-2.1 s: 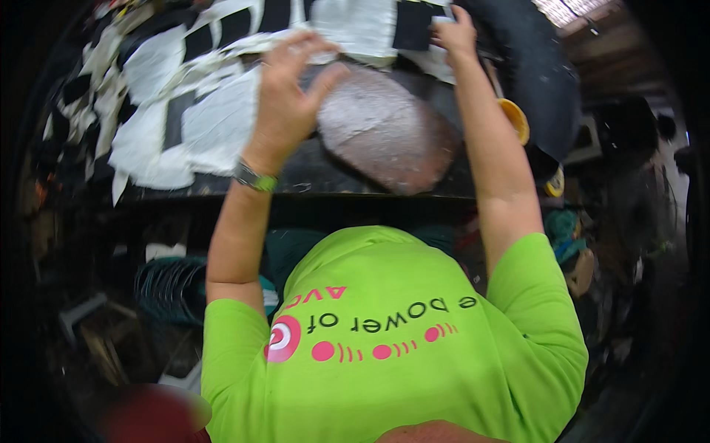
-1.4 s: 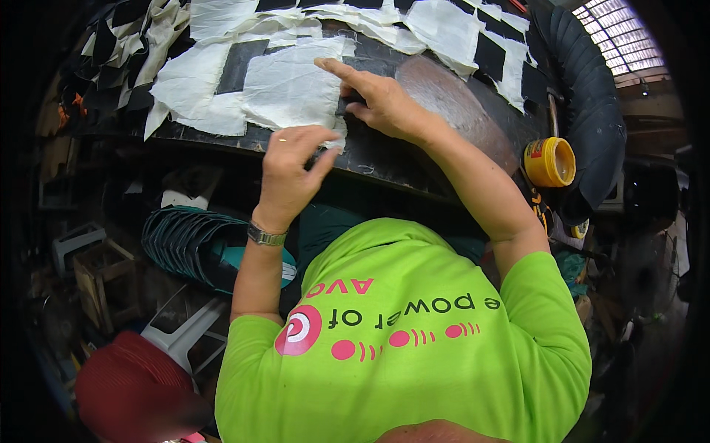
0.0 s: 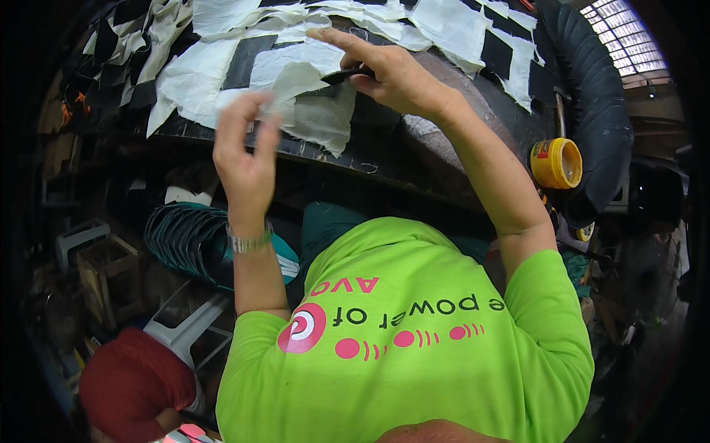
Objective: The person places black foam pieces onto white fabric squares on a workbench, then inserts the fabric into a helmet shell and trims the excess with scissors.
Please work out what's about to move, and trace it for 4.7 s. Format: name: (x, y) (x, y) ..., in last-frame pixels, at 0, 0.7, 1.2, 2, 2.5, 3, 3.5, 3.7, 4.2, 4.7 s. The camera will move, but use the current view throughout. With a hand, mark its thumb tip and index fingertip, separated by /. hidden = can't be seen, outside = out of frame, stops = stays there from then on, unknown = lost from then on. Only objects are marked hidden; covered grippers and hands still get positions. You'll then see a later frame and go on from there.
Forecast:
white fabric piece with black patch: (311, 97) (428, 95) (432, 141) (427, 142) (423, 140) (421, 138) (432, 106) (431, 106) (440, 105) (400, 5)
left hand: (275, 121)/(261, 93) (259, 108)/(249, 83) (440, 152)/(456, 113) (460, 123)/(464, 98) (431, 107)/(432, 83) (444, 100)/(437, 88) (450, 62)/(445, 54) (447, 59)/(441, 51) (451, 60)/(450, 50) (325, 15)/outside
right hand: (352, 79)/(312, 33) (471, 113)/(485, 70) (534, 145)/(552, 130) (537, 160)/(511, 143) (453, 125)/(457, 92) (509, 105)/(466, 92) (449, 160)/(439, 133) (416, 178)/(420, 139) (481, 139)/(518, 103) (445, 16)/outside

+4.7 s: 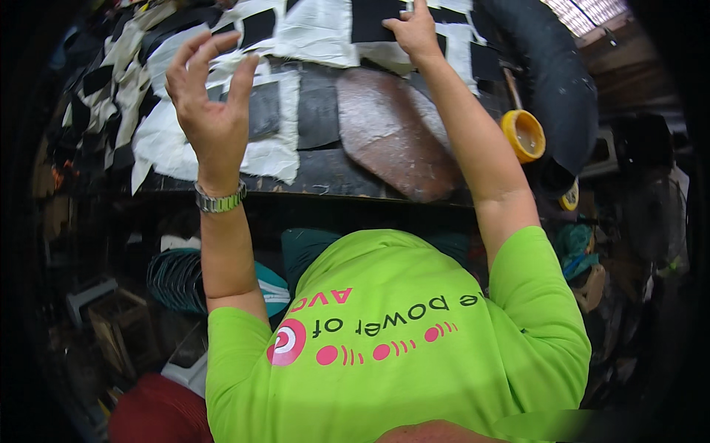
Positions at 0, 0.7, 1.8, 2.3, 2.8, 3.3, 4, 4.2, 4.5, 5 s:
white fabric piece with black patch: (166, 133) (177, 135) (376, 157) (372, 156) (370, 156) (371, 159) (377, 126) (369, 117) (367, 117) (372, 110)
left hand: (254, 62)/(236, 42) (236, 159)/(219, 143) (334, 151)/(335, 132) (391, 148)/(393, 116) (370, 111)/(364, 94) (372, 111)/(366, 97) (382, 75)/(381, 69) (383, 66)/(383, 47) (377, 76)/(381, 51) (381, 72)/(384, 51)
right hand: (382, 25)/outside (214, 135)/(171, 120) (450, 142)/(465, 107) (503, 133)/(518, 134) (474, 155)/(466, 143) (397, 138)/(386, 110) (509, 133)/(518, 126) (507, 128)/(520, 131) (515, 154)/(524, 148) (375, 178)/(371, 139)

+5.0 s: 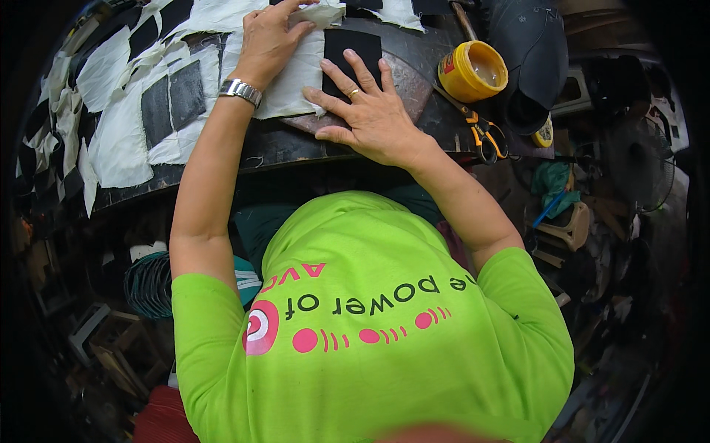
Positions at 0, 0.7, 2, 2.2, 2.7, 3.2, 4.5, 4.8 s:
white fabric piece with black patch: (307, 66) (296, 72) (197, 4) stops
white fabric piece with black patch: (135, 120) (135, 120) (128, 141) (111, 124) (225, 66) (337, 93) (323, 95) (324, 95)
left hand: (307, 23)/(307, 1) (284, 44)/(277, 12) (215, 137)/(195, 126) (211, 127)/(189, 118) (175, 132)/(164, 130) (182, 100)/(165, 95) (321, 133)/(314, 85) (307, 103)/(301, 74)
right hand: (316, 137)/(306, 96) (351, 68)/outside (151, 97)/(110, 110) (113, 78)/(84, 62) (290, 23)/outside (437, 94)/(452, 60) (341, 61)/(330, 37) (350, 60)/(332, 47)

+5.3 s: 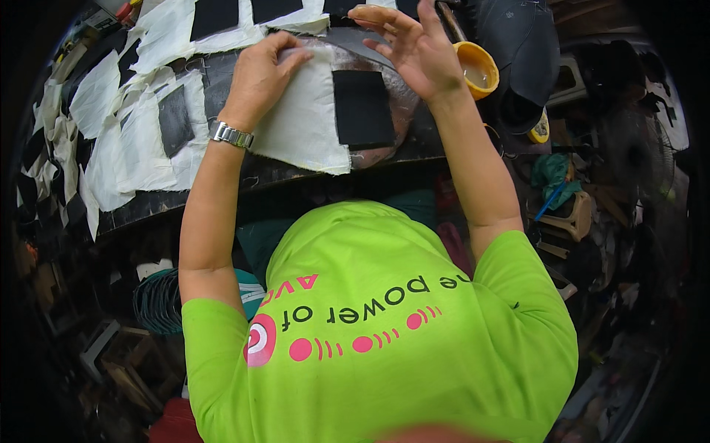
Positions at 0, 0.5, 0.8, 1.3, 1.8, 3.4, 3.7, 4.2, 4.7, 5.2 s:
white fabric piece with black patch: (317, 109) (313, 89) (313, 88) (228, 75) (125, 64) stops
white fabric piece with black patch: (156, 128) (156, 128) (156, 128) (156, 128) (156, 128) (329, 123) (333, 123) (333, 124) (332, 124) (326, 78)
left hand: (306, 53)/(295, 45) (301, 40)/(293, 32) (301, 33)/(295, 23) (188, 14)/outside (142, 170)/(131, 161) (328, 137)/(318, 105) (335, 106)/(326, 77) (326, 92)/(315, 63) (319, 78)/(309, 60) (319, 28)/(307, 21)
right hand: outside/(353, 13) (337, 155)/(323, 122) (354, 171)/(331, 142) (297, 60)/outside (170, 21)/outside (376, 126)/(397, 56) (362, 76)/(354, 42) (346, 93)/(336, 61) (386, 45)/(342, 55) (444, 72)/(368, 67)

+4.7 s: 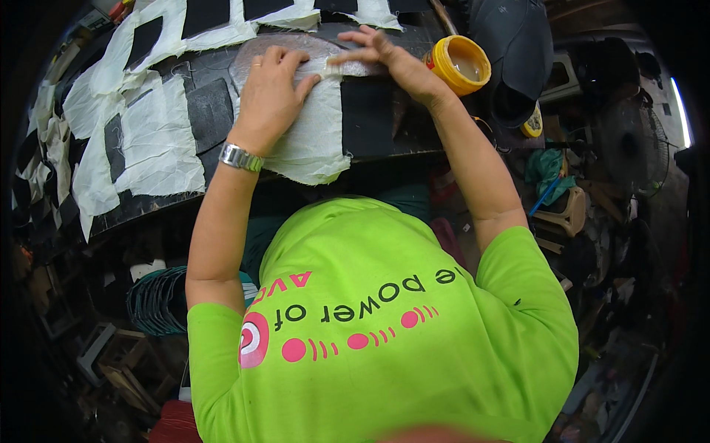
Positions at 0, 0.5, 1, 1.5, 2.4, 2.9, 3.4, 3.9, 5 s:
white fabric piece with black patch: (324, 120) (317, 73) (316, 74) (319, 78) outside outside hidden hidden hidden
white fabric piece with black patch: (170, 133) (170, 133) (170, 133) (170, 133) (170, 133) (170, 133) (170, 133) (173, 143) (164, 158)
left hand: (311, 74)/(300, 56) (310, 23)/(299, 17) (307, 26)/(296, 20) (305, 34)/(289, 28) (262, 163)/(256, 157) (268, 162)/(258, 149) (117, 175)/(111, 168) (128, 165)/(121, 156) (129, 163)/(123, 154)
right hand: (378, 39)/(334, 50) (436, 65)/(359, 61) (340, 150)/(323, 113) (365, 91)/(385, 15) outside outside (236, 136)/(172, 130) (255, 90)/(237, 30) (236, 128)/(212, 64)

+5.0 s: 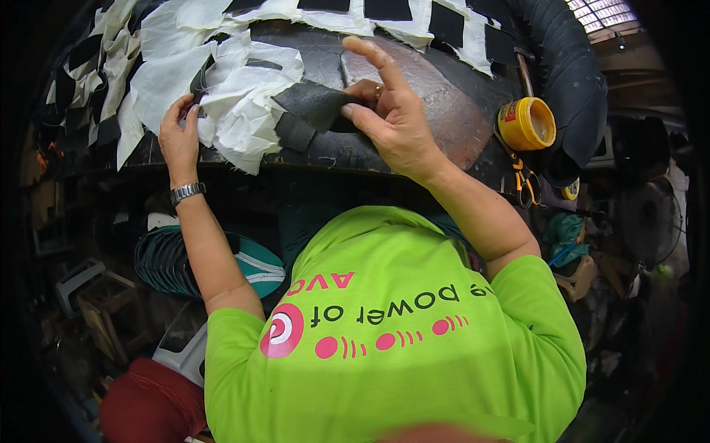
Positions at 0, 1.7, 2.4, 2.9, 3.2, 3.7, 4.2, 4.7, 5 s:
white fabric piece with black patch: (266, 111) (407, 121) (405, 119) (408, 118) (405, 125) (399, 129) (398, 130) (389, 128) (388, 130)
left hand: (194, 107)/(190, 96) (282, 100)/(280, 87) (429, 154)/(434, 103) (394, 166)/(397, 157) (393, 180)/(393, 167) (405, 144)/(407, 96) (398, 142)/(403, 95) (403, 77)/(391, 60) (410, 83)/(391, 71)
right hand: (345, 112)/(347, 44) (489, 116)/(506, 88) (514, 121)/(522, 121) (540, 146)/(548, 142) (496, 108)/(470, 91) (425, 103)/(421, 71) (431, 107)/(411, 92) (525, 106)/(529, 104) (540, 111)/(543, 109)

